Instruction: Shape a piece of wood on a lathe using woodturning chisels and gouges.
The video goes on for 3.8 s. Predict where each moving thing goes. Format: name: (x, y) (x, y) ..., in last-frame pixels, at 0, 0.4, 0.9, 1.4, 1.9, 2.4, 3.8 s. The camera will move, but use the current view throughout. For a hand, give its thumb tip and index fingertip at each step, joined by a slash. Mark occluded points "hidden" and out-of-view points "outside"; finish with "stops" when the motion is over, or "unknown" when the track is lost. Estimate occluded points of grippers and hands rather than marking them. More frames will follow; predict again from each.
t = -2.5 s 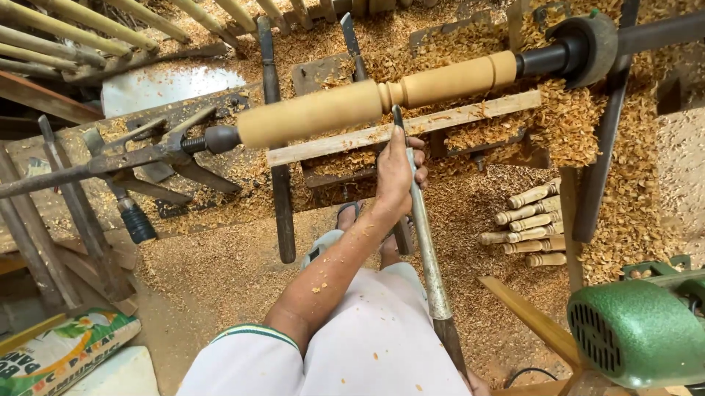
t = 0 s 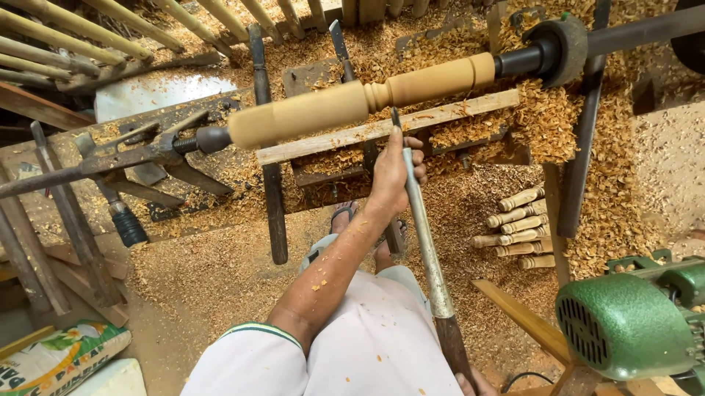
long gouge with silver shaft and wooden handle: (428, 259) (431, 253) (436, 251) (443, 244) (437, 254) stops
left hand: (392, 129)/(416, 144) (398, 122)/(419, 139) (396, 120)/(420, 137) (393, 119)/(419, 135) (400, 122)/(424, 137) (397, 123)/(427, 137) (395, 120)/(429, 133)
right hand: (459, 371)/(455, 354) (460, 357)/(446, 351) (467, 359)/(459, 349) (485, 361)/(487, 358) (474, 359)/(456, 355) (471, 361)/(457, 352) unknown

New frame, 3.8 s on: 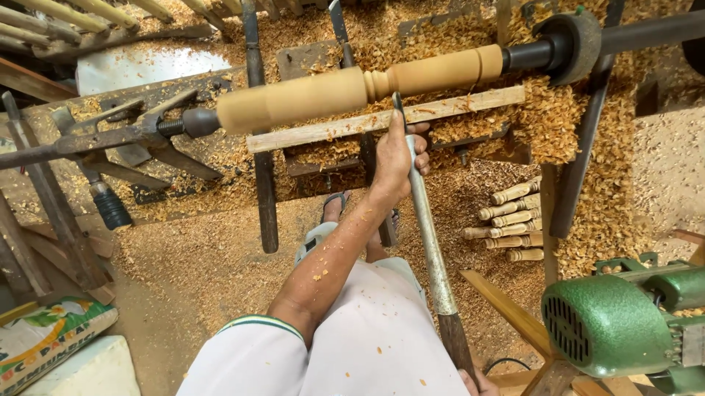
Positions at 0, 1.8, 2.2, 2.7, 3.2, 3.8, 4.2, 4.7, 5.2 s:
long gouge with silver shaft and wooden handle: (432, 251) (428, 245) (417, 250) (396, 250) (392, 247) (401, 249) (476, 247) (479, 241) (472, 238)
left hand: (393, 114)/(427, 129) (384, 108)/(426, 126) (385, 112)/(418, 128) (386, 109)/(409, 130) (390, 100)/(411, 125) (408, 116)/(424, 127) (497, 115)/(511, 126) (488, 102)/(506, 118) (490, 98)/(507, 118)

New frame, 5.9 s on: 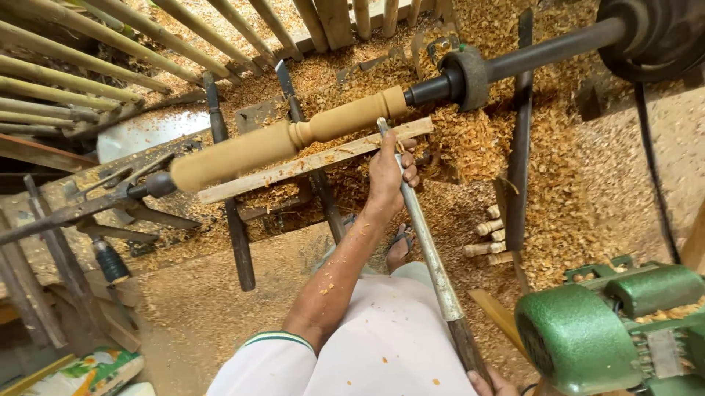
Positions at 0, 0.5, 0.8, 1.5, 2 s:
long gouge with silver shaft and wooden handle: (430, 257) (423, 260) (416, 262) stops
right hand: (470, 372)/(471, 355) (459, 383)/(459, 367) (446, 380)/(446, 369) (440, 380)/(439, 370) (441, 384)/(443, 369)

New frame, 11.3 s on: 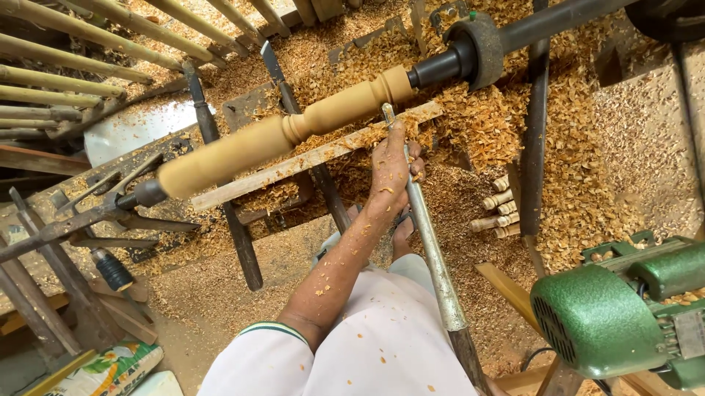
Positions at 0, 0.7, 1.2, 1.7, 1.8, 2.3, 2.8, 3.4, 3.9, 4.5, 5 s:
left hand: (397, 124)/(403, 144) (396, 120)/(403, 139) (391, 122)/(399, 142) (383, 124)/(390, 143) (384, 124)/(404, 139) (383, 125)/(409, 141) (378, 117)/(416, 124) (376, 114)/(415, 125) (379, 111)/(417, 125) (382, 110)/(418, 126) (386, 109)/(419, 126)

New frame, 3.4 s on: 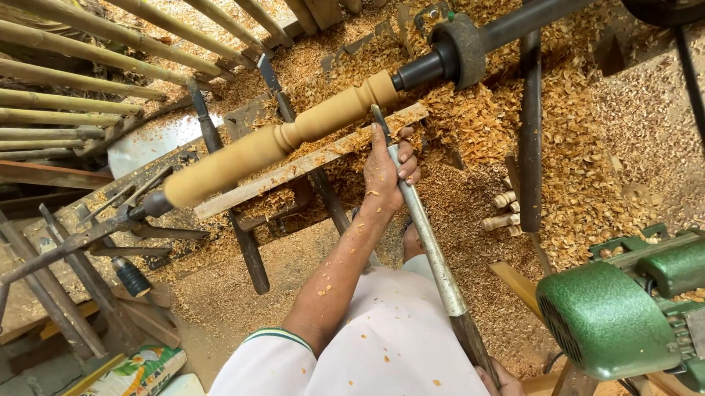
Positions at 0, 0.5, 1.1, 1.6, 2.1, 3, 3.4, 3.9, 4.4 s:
long gouge with silver shaft and wooden handle: (434, 251) (433, 250) (435, 249) (437, 251) (446, 255) (395, 244) (394, 214) (390, 219) (390, 219)
long dark turning chisel: (531, 112) (531, 112) (531, 112) (531, 112) (531, 112) (531, 112) (531, 112) (531, 112) (592, 117)
left hand: (371, 126)/(411, 134) (374, 123)/(413, 134) (377, 122)/(413, 135) (380, 121)/(415, 135) (380, 126)/(414, 139) (338, 229)/(333, 214) (303, 237)/(311, 230) (312, 236)/(316, 226) (378, 240)/(382, 230)
right hand: (478, 366)/(477, 353) (479, 363)/(476, 347) (483, 364)/(476, 349) (491, 369)/(480, 358) (505, 350)/(498, 341) (422, 274)/(426, 284) (395, 201)/(406, 198) (496, 200)/(519, 192) (557, 191)/(573, 181)

